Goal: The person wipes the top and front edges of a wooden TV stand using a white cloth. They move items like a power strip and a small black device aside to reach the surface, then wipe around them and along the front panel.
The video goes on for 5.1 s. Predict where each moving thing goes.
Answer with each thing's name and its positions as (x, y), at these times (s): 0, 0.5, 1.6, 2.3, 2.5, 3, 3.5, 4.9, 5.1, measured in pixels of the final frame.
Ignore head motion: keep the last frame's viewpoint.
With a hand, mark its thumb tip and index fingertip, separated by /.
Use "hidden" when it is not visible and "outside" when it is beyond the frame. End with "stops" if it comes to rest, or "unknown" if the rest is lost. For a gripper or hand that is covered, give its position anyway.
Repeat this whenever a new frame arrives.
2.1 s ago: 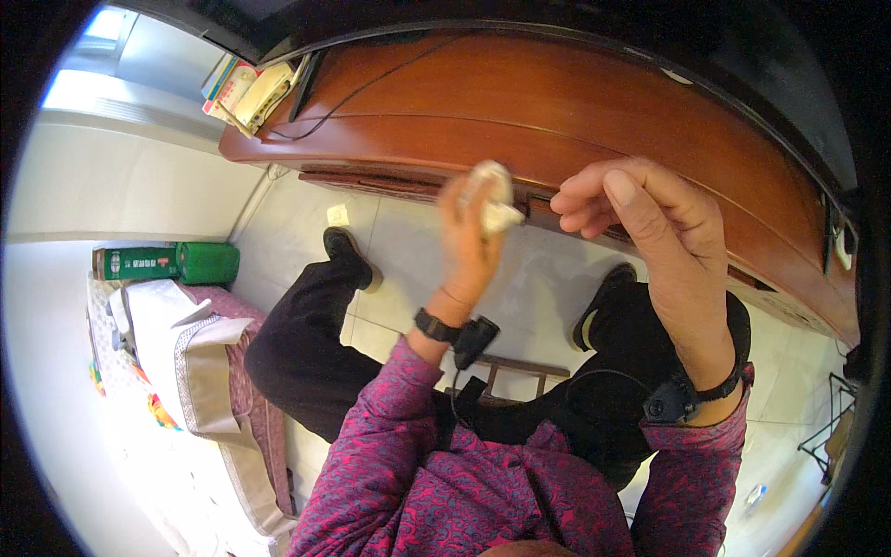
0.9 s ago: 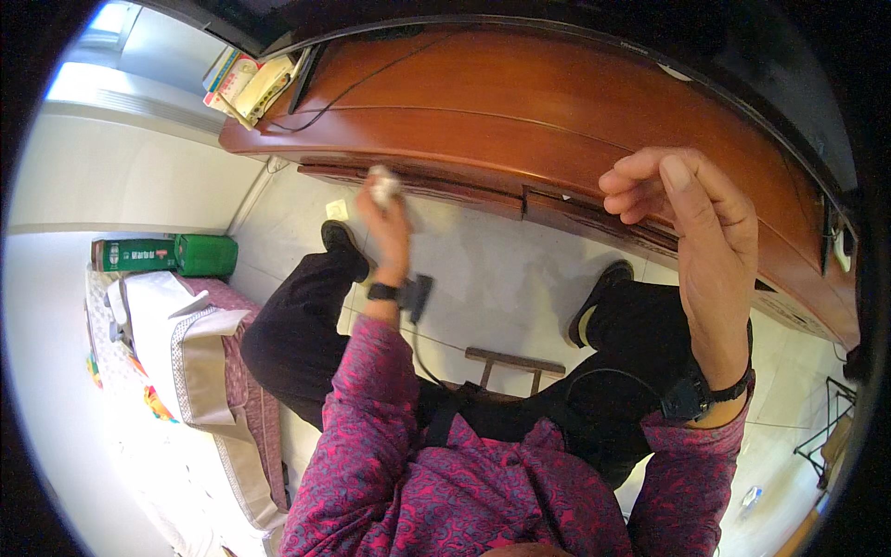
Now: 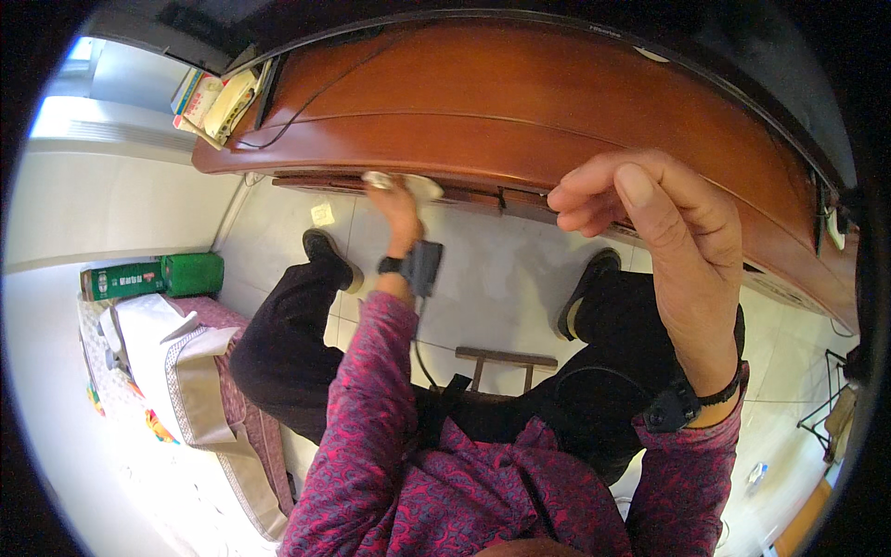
white cloth: (406, 185) (520, 224) (353, 190) (453, 200) (350, 198) (410, 197) (480, 203) (378, 203) (395, 207)
left hand: (400, 174)/(382, 171) (516, 204)/(520, 190) (354, 182)/(344, 182) (454, 207)/(425, 185) (363, 204)/(346, 188) (421, 211)/(407, 188) (479, 223)/(474, 194) (390, 198)/(383, 196) (398, 201)/(393, 200)
right hand: (640, 166)/(574, 188) (620, 169)/(561, 190) (613, 185)/(560, 210) (576, 187)/(532, 215) (587, 198)/(545, 222) (574, 206)/(533, 229) (581, 206)/(538, 228) (587, 218)/(561, 239) (574, 202)/(553, 228)

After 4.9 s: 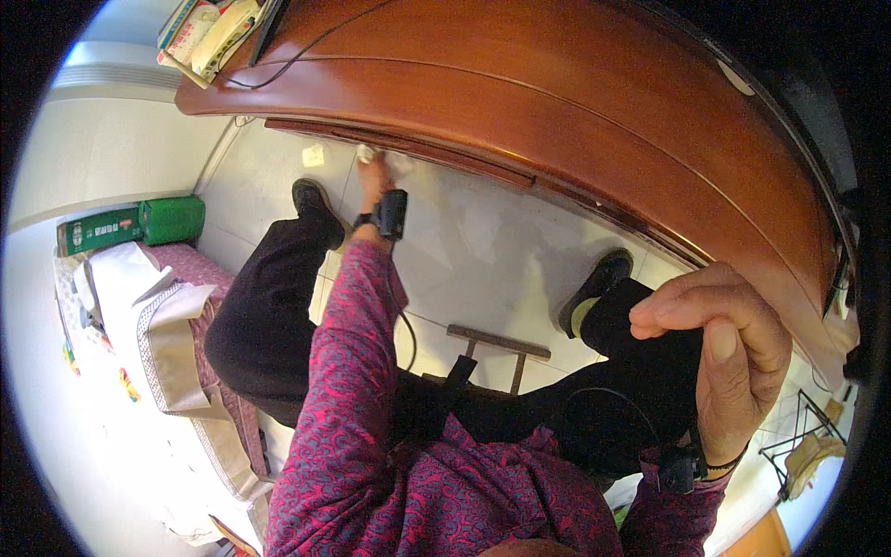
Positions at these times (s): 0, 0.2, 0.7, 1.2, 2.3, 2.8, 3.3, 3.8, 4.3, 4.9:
white cloth: (381, 159) (400, 165) (450, 181) (334, 143) (273, 132) (380, 144) (315, 148) (406, 171) (561, 231) (466, 252)
left hand: (396, 154)/(389, 151) (404, 158)/(398, 156) (455, 188)/(449, 177) (343, 140)/(324, 143) (285, 131)/(271, 131) (379, 166)/(362, 139) (315, 145)/(310, 140) (405, 163)/(400, 156) (561, 238)/(553, 222) (457, 266)/(483, 244)
right hand: (724, 325)/(665, 311) (717, 301)/(657, 293) (665, 247)/(626, 264) (591, 208)/(565, 231) (534, 204)/(523, 222) (523, 212)/(505, 224) (519, 208)/(516, 227) (535, 226)/(531, 243) (557, 238)/(536, 238) (540, 190)/(532, 173)

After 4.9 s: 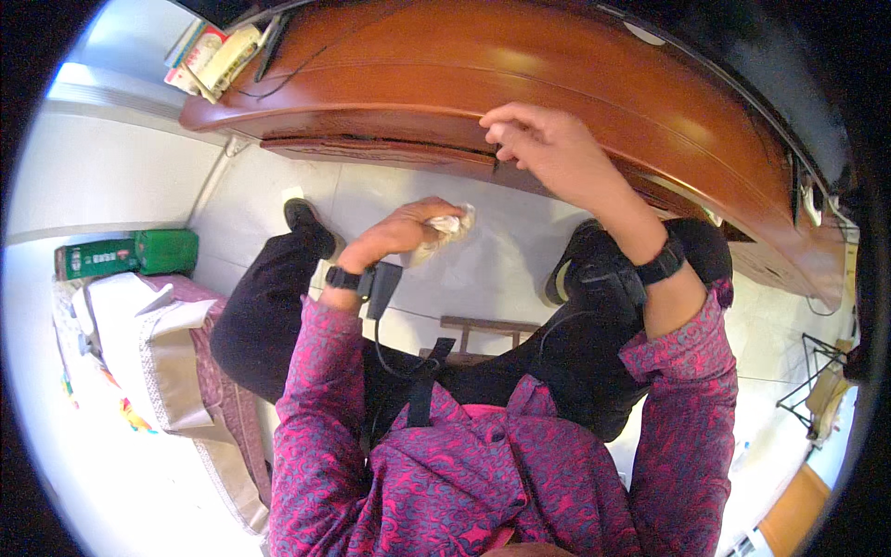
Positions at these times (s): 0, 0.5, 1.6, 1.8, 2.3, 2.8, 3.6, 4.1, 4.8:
white cloth: (448, 224) (439, 253) (437, 224) (442, 208) (458, 157) (519, 227) (456, 294) (425, 255) (440, 136)
small wooden folding stool: (487, 345) (487, 345) (487, 345) (487, 345) (487, 345) (480, 348) (407, 339) (405, 330) (405, 330)
left hand: (442, 238)/(462, 216) (419, 264)/(452, 236) (441, 239)/(434, 198) (457, 245)/(434, 181) (461, 307)/(466, 297) (451, 381)/(454, 383) (373, 361)/(387, 359) (424, 294)/(442, 218) (420, 157)/(456, 70)
right hand: (493, 131)/(489, 129) (436, 195)/(411, 202) (427, 218)/(423, 204) (433, 206)/(436, 192) (476, 116)/(447, 137) (516, 205)/(505, 206) (460, 289)/(464, 255) (418, 243)/(454, 195) (408, 149)/(429, 95)

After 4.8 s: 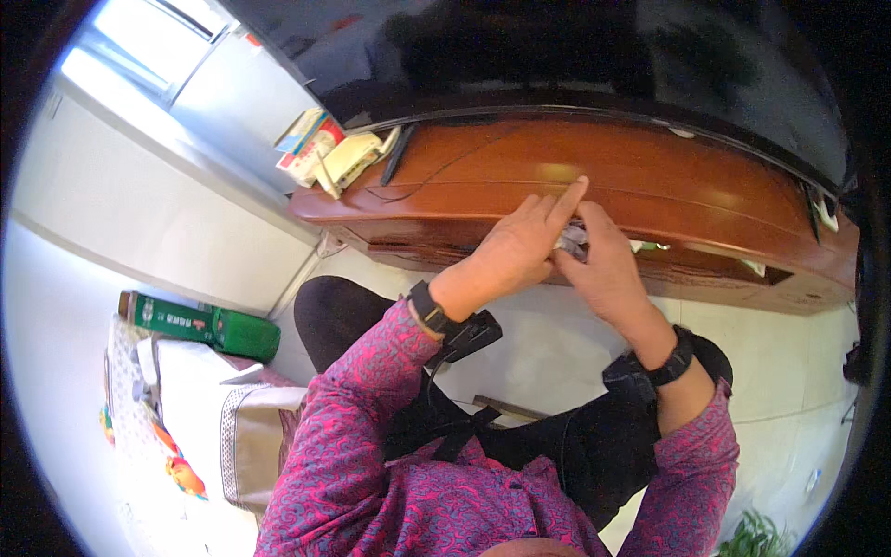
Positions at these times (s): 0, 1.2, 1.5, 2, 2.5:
white cloth: (571, 240) (557, 158) (469, 142) (569, 185) (398, 230)
left hand: (550, 258)/(578, 189) (557, 164)/(556, 159) (470, 150)/(467, 140) (569, 202)/(574, 184) (396, 243)/(399, 221)
right hand: (551, 250)/(561, 208) (536, 309)/(530, 282) (539, 322)/(533, 299) (539, 322)/(534, 305) (540, 330)/(534, 315)

